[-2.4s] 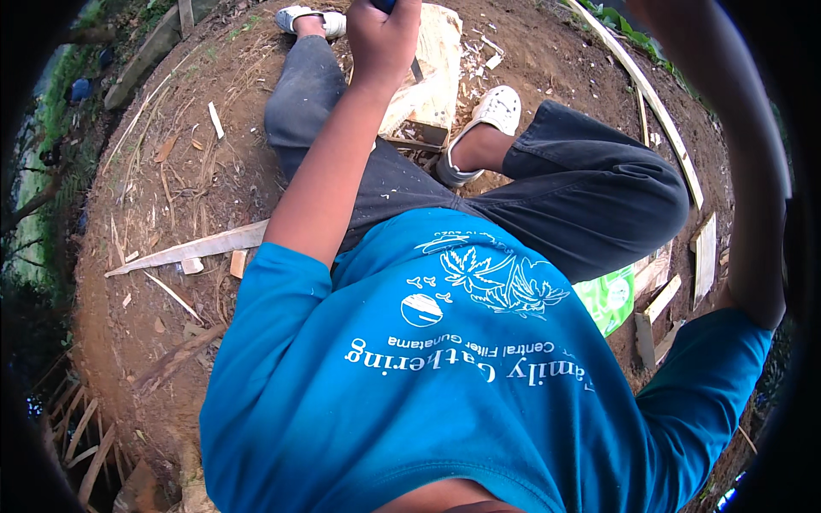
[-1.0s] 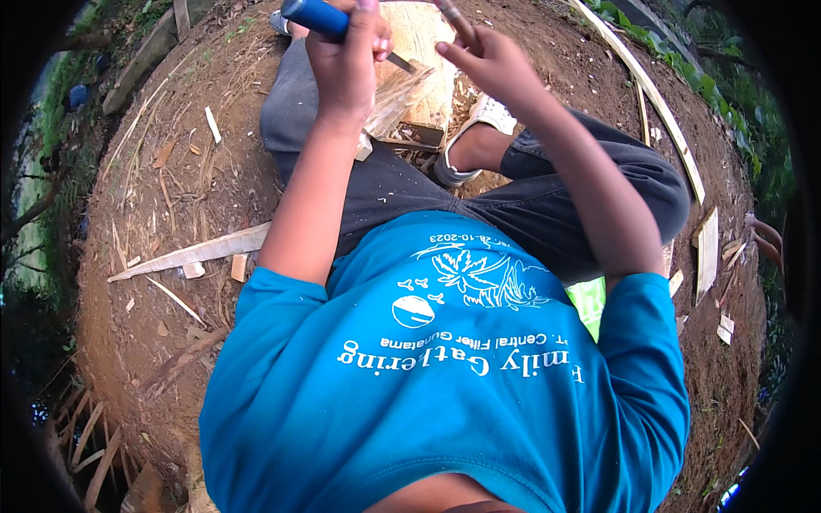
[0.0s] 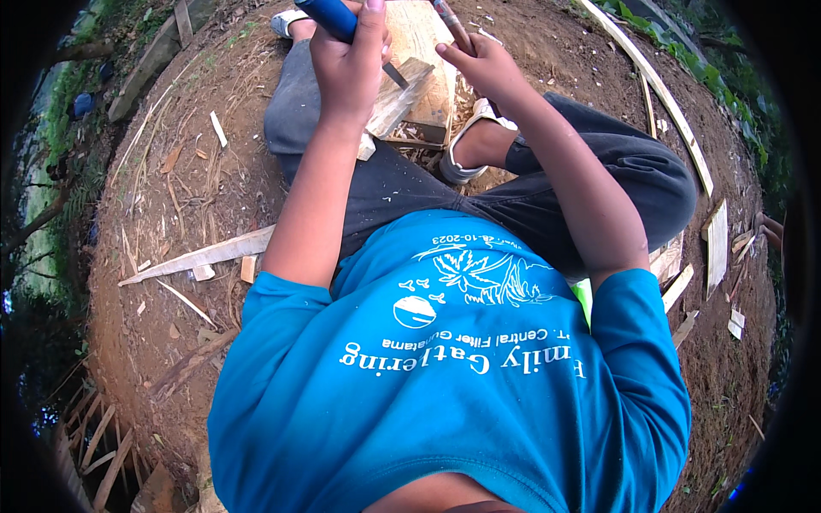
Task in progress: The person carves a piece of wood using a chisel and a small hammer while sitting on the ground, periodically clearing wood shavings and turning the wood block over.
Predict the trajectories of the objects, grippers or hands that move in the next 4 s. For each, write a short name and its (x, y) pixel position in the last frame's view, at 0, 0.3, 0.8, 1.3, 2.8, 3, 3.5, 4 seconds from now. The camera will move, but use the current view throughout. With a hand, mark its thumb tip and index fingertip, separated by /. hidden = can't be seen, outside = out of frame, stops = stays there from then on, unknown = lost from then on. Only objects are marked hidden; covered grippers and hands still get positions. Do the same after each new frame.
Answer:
blue-handled chisel: (355, 35) (362, 35) (376, 29) (384, 21) (322, 39) (335, 38) (346, 36) (351, 34)
small wooden-handled hammer: (458, 31) (467, 19) (463, 4) outside outside outside hidden hidden
left hand: (367, 6)/(368, 24) (367, 0)/(370, 21) (392, 2)/(390, 22) (401, 2)/(398, 15) (330, 1)/(333, 38) (347, 3)/(347, 32) (363, 4)/(357, 26) (365, 3)/(363, 21)
right hand: (437, 50)/(452, 62) (448, 27)/(458, 44) outside outside (534, 1)/(546, 27) outside/(547, 24) outside outside

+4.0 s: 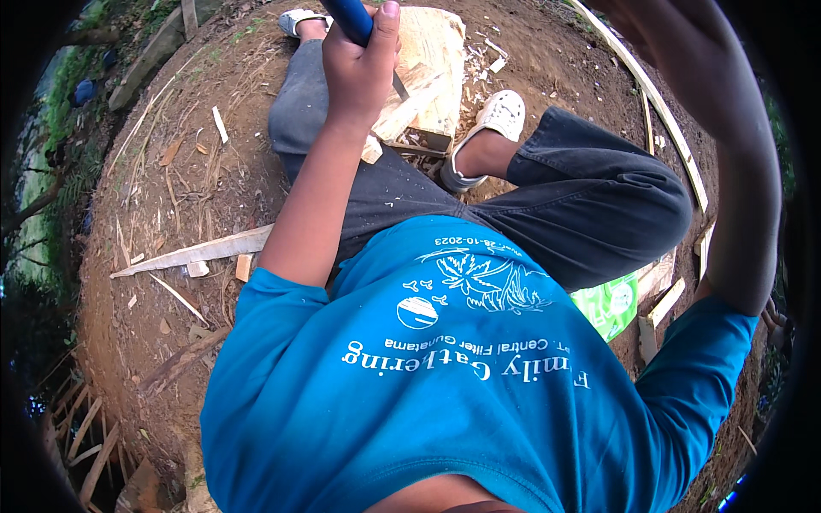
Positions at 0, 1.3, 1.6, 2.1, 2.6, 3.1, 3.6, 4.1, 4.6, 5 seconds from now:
blue-handled chisel: (366, 38) (377, 38) (384, 38) (380, 36) (371, 38) (337, 54) (337, 82) (337, 55) (348, 52) (350, 50)
small wooden-handled hammer: hidden hidden hidden hidden hidden outside (495, 48) (494, 65) (493, 72) (492, 74)
left hand: (382, 8)/(378, 27) (392, 9)/(392, 28) (398, 10)/(396, 26) (406, 14)/(395, 32) (392, 11)/(382, 27) (324, 19)/(325, 34) (302, 49)/(315, 65) (344, 10)/(341, 38) (360, 10)/(357, 41) (363, 8)/(359, 41)
right hand: outside/(581, 7) outside outside outside outside (547, 7)/(544, 37) (515, 94)/(504, 112) (512, 107)/(497, 129) stops

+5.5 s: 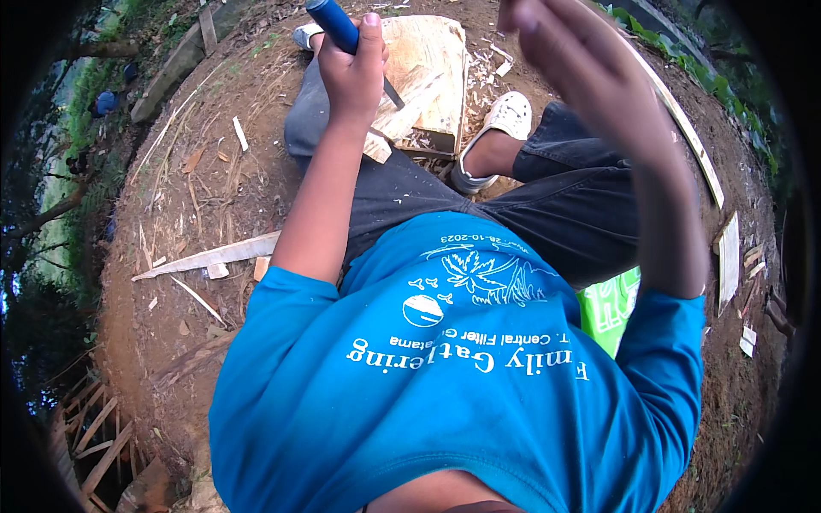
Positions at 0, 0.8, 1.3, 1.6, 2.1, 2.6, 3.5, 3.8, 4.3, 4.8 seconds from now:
blue-handled chisel: (358, 51) (372, 48) (377, 44) (380, 41) (353, 59) (374, 58) (343, 74) (343, 75) stops
small wooden-handled hammer: (509, 13) outside outside outside outside (455, 29) (454, 47) (450, 51) stops
left hand: (371, 19)/(367, 40) (391, 20)/(388, 40) (399, 20)/(395, 44) (402, 20)/(398, 46) (359, 27)/(356, 43) (402, 34)/(397, 47) (357, 41)/(357, 61) stops
right hand: (508, 19)/(500, 37) outside outside outside outside/(525, 10) (450, 63)/(464, 70) (439, 65)/(450, 74) (437, 70)/(448, 82) stops

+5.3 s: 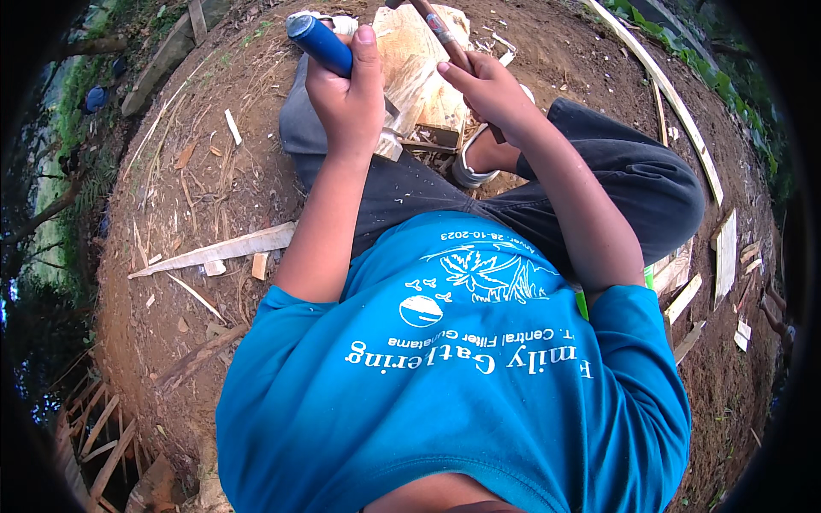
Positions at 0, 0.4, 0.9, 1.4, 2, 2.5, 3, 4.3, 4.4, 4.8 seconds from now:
blue-handled chisel: (350, 69) (350, 69) (351, 70) (352, 69) (364, 57) (377, 52) (373, 55) (389, 21) (402, 19) (373, 25)
small wooden-handled hammer: (450, 46) (449, 48) (447, 49) (446, 49) outside outside outside hidden hidden hidden
left hand: (365, 35)/(364, 54) (365, 35)/(364, 53) (364, 35)/(366, 54) (366, 33)/(368, 51) (392, 29)/(380, 48) (402, 28)/(394, 48) (400, 29)/(392, 51) outside/(406, 15) outside/(404, 17) outside/(396, 16)
right hand: (439, 69)/(454, 84) (436, 69)/(449, 79) (434, 70)/(449, 82) (434, 71)/(448, 83) outside (524, 2)/outside (521, 8)/(546, 9) outside outside outside

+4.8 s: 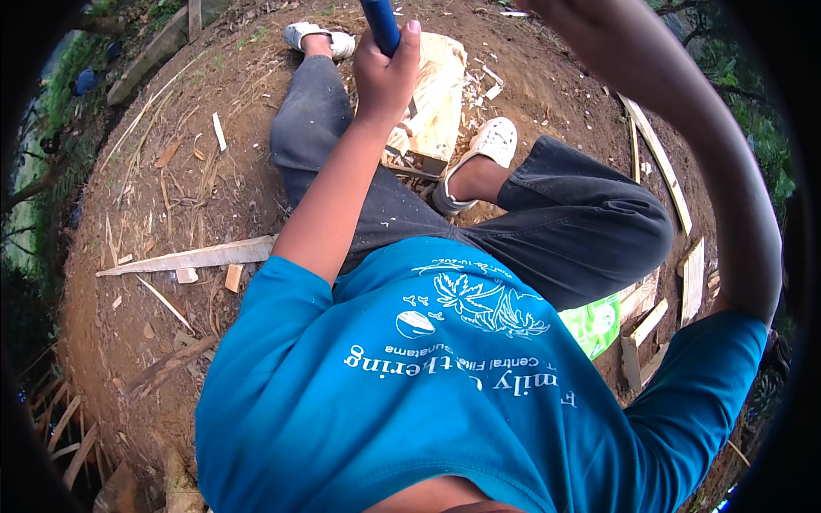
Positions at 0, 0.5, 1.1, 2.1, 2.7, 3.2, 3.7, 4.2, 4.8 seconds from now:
blue-handled chisel: (390, 49) (407, 67) (371, 68) (386, 79) (434, 54) (423, 46) (423, 35) (448, 24) (443, 17)
small wooden-handled hammer: hidden hidden (566, 35) (584, 46) (603, 101) (623, 117) (624, 110) hidden hidden
left hand: (426, 25)/(413, 43) (430, 46)/(422, 63) (393, 37)/(388, 57) (401, 49)/(395, 66) (436, 33)/(437, 28) (436, 12)/(420, 33) outside/(418, 20) (476, 19)/(451, 15) (468, 8)/(451, 4)
right hand: outside/(554, 11) outside/(546, 20) (577, 63)/(563, 82) (582, 73)/(570, 80) (589, 125)/(581, 121) (622, 143)/(614, 160) (626, 141)/(615, 145) (642, 51)/(630, 62) (602, 28)/(598, 41)

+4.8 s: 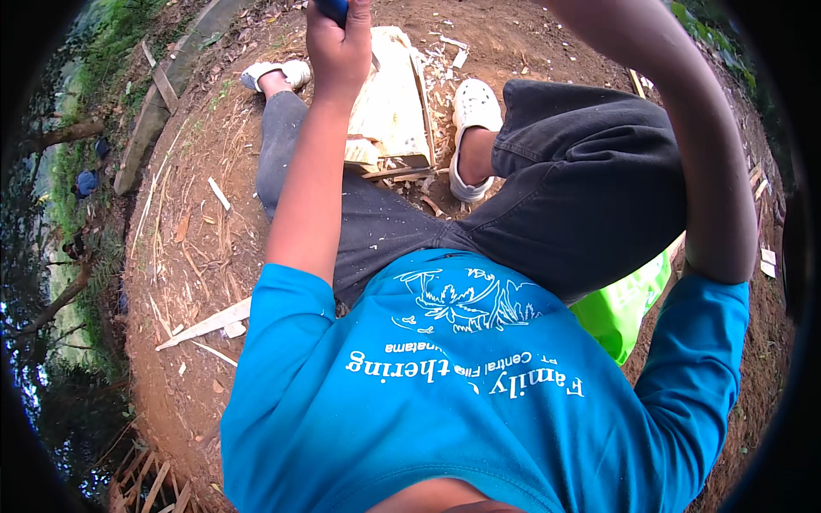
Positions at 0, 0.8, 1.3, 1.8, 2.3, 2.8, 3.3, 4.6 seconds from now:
blue-handled chisel: (341, 18) (357, 11) (353, 17) (359, 20) (361, 16) (349, 22) (350, 22) (335, 13)
left hand: outside/(344, 0) outside outside (375, 4)/(357, 2) (371, 2)/outside (363, 3)/(350, 1) (365, 8)/(349, 12) outside

